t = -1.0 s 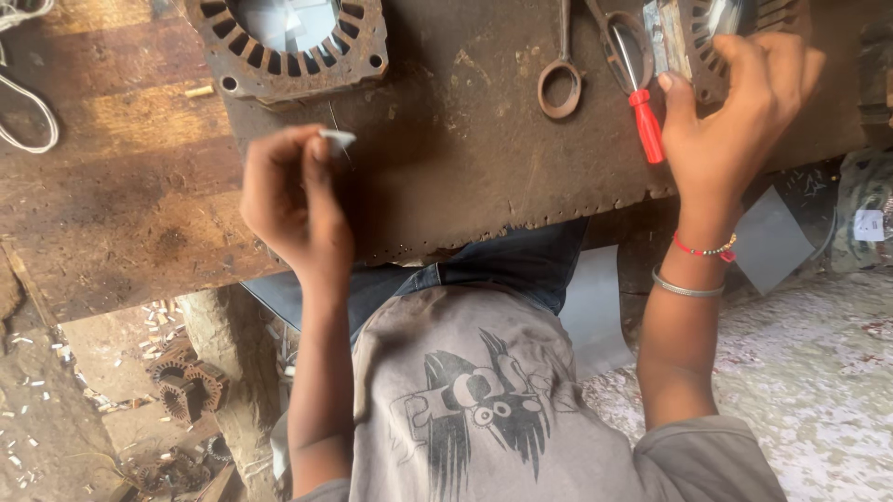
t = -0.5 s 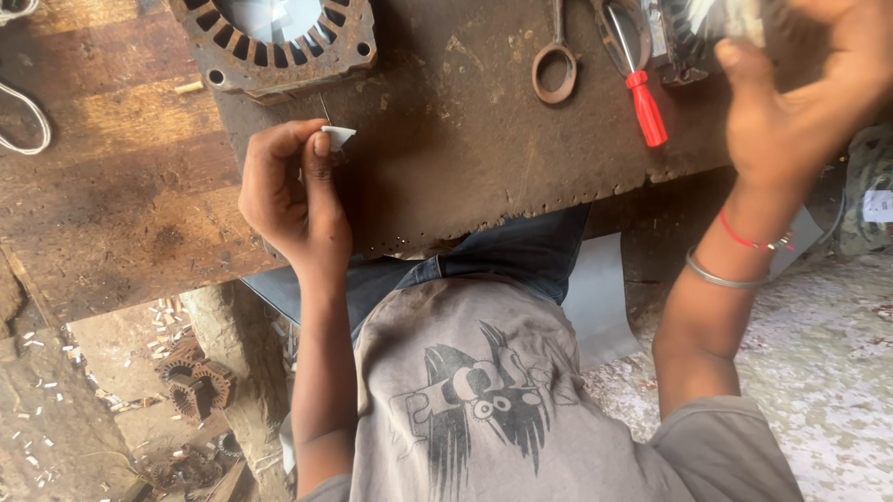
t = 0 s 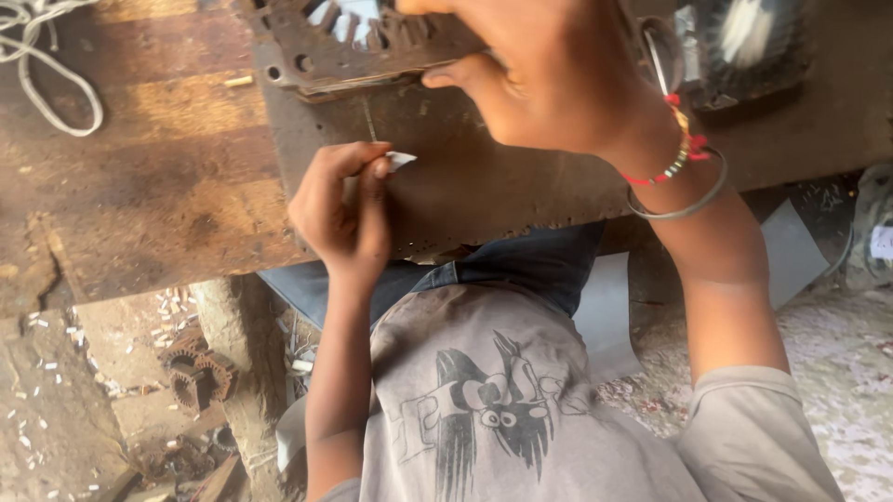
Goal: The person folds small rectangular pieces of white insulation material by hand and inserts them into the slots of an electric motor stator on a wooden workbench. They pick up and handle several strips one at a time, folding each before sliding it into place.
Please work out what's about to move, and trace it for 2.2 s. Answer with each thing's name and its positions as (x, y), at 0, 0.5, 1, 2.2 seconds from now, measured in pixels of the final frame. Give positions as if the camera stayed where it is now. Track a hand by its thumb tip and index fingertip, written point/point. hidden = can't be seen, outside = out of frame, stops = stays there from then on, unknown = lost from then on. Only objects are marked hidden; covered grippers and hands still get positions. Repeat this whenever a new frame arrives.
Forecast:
small white insulation piece: (399, 160) (413, 159) (576, 163) (551, 163)
left hand: (378, 153)/(376, 152) (401, 163)/(397, 154) (565, 164)/(565, 148) (538, 158)/(535, 149)
right hand: (463, 68)/(444, 22) (426, 150)/(434, 91) (763, 94)/(807, 66) (652, 44)/(657, 2)

